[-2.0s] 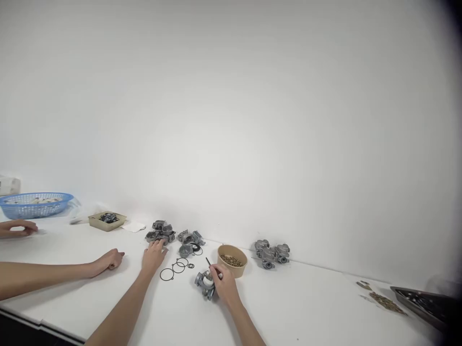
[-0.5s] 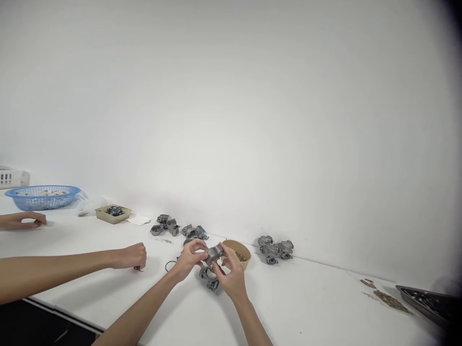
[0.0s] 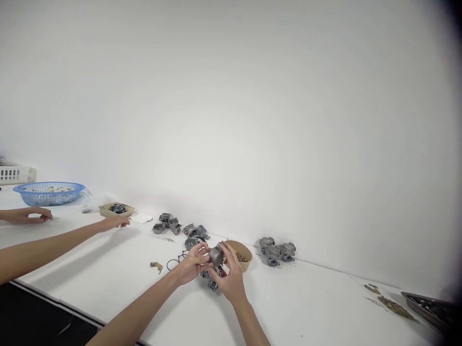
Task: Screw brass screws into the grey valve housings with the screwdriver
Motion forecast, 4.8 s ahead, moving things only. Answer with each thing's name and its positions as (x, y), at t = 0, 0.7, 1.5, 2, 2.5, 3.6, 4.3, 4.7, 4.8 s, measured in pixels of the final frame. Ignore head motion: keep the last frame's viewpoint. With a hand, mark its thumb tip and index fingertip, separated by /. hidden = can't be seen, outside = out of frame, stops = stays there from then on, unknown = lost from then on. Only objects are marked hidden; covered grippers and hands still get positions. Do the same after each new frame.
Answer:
grey metal housing cover: (216, 257) (215, 262) (213, 267) stops
small brass screw: hidden hidden hidden hidden hidden hidden (211, 252) (221, 252) (225, 251)
left hand: (210, 256)/(207, 250) (209, 285)/(213, 264) (207, 284)/(205, 269) (203, 282)/(207, 268) (204, 267)/(208, 254) (204, 253)/(209, 252) (211, 250)/(213, 249) (209, 246)/(207, 248) (207, 245)/(205, 246)
right hand: (211, 265)/(218, 245) (216, 269)/(214, 252) (234, 245)/(233, 239) (236, 254)/(238, 253) (236, 243)/(234, 242) (240, 256)/(239, 251) (212, 252)/(209, 251) (222, 250)/(221, 251) (226, 252)/(225, 252)

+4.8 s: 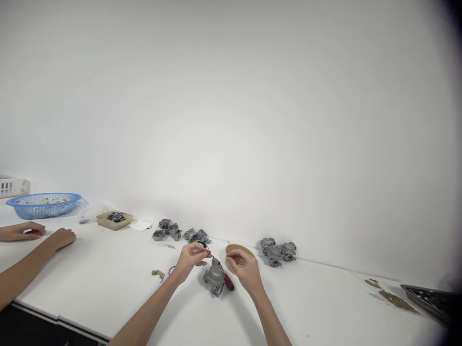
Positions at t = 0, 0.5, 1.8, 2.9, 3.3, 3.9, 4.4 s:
small brass screw: (209, 253) (206, 251) (208, 275) (209, 276) (207, 273) stops
small brass screw: (227, 257) (226, 272) (224, 271) (223, 269) (223, 271) stops
left hand: (209, 251)/(207, 252) (205, 251)/(204, 249) (209, 275)/(209, 273) (210, 279)/(210, 276) (208, 274)/(208, 274) stops
right hand: (228, 257)/(228, 257) (228, 274)/(230, 273) (226, 270)/(225, 275) (221, 264)/(223, 274) (221, 266)/(224, 275) (222, 274)/(223, 280) (225, 268)/(227, 277)

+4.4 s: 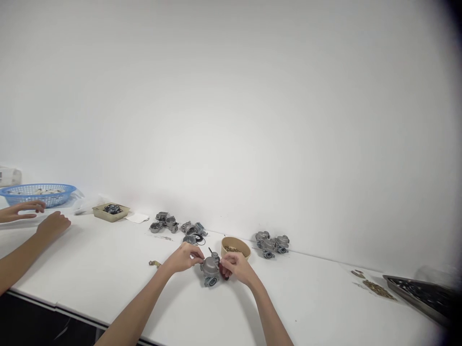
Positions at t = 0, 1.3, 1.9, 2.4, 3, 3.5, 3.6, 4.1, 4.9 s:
red-handled screwdriver: (223, 270) (240, 247) (237, 249) (237, 248) (223, 246) stops
left hand: (204, 261)/(205, 262) (208, 274)/(218, 269) (205, 274)/(216, 270) (204, 275)/(215, 267) stops
right hand: (221, 258)/(223, 267) (251, 240)/(253, 232) (247, 239)/(246, 232) (247, 240)/(247, 232) (228, 234)/(225, 225) stops

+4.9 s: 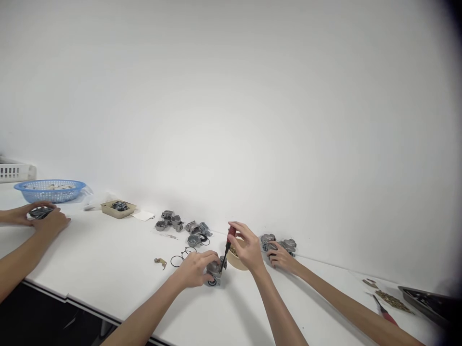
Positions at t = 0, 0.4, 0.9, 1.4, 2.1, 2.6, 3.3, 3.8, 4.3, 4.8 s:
red-handled screwdriver: (228, 245) (228, 245) (228, 247) (227, 245) (229, 246) (234, 239) (221, 243) (220, 244) (219, 244) (217, 246)
right hand: (232, 234)/(228, 225) (230, 236)/(228, 223) (228, 237)/(227, 225) (229, 239)/(224, 225) (230, 238)/(229, 224) (240, 227)/(240, 215) (224, 232)/(225, 220) (223, 233)/(223, 222) (223, 234)/(220, 222) (221, 235)/(217, 226)

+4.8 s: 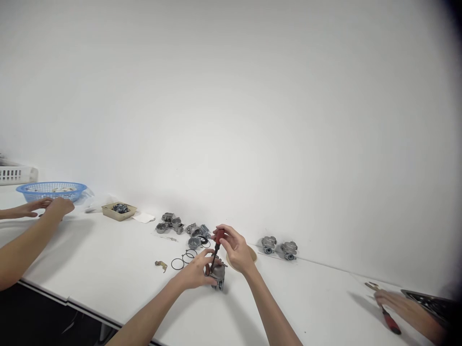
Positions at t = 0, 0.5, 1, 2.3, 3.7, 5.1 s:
red-handled screwdriver: (217, 248) (220, 248) (229, 243) (224, 244) (223, 239) (236, 250)
left hand: (216, 287)/(221, 266) (215, 286)/(216, 261) (216, 293)/(218, 263) (214, 288)/(221, 270) (216, 275)/(225, 278) (220, 288)/(221, 275)
right hand: (221, 238)/(217, 228) (221, 238)/(217, 227) (229, 233)/(228, 223) (225, 232)/(222, 222) (224, 230)/(220, 219) (237, 237)/(235, 225)

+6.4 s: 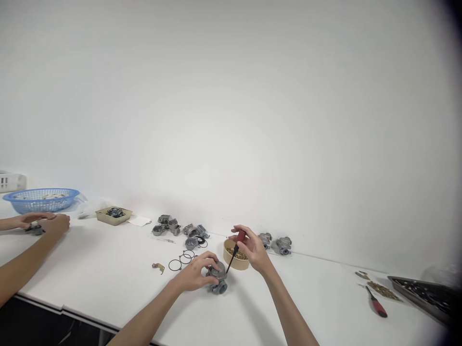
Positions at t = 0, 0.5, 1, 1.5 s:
red-handled screwdriver: (236, 248) (247, 244) (247, 283) (247, 283)
left hand: (218, 283)/(220, 273) (216, 281)/(219, 273) (214, 275)/(219, 269) (209, 258)/(214, 256)
right hand: (237, 240)/(234, 228) (248, 237)/(253, 226) (229, 273)/(222, 271) (217, 290)/(212, 259)

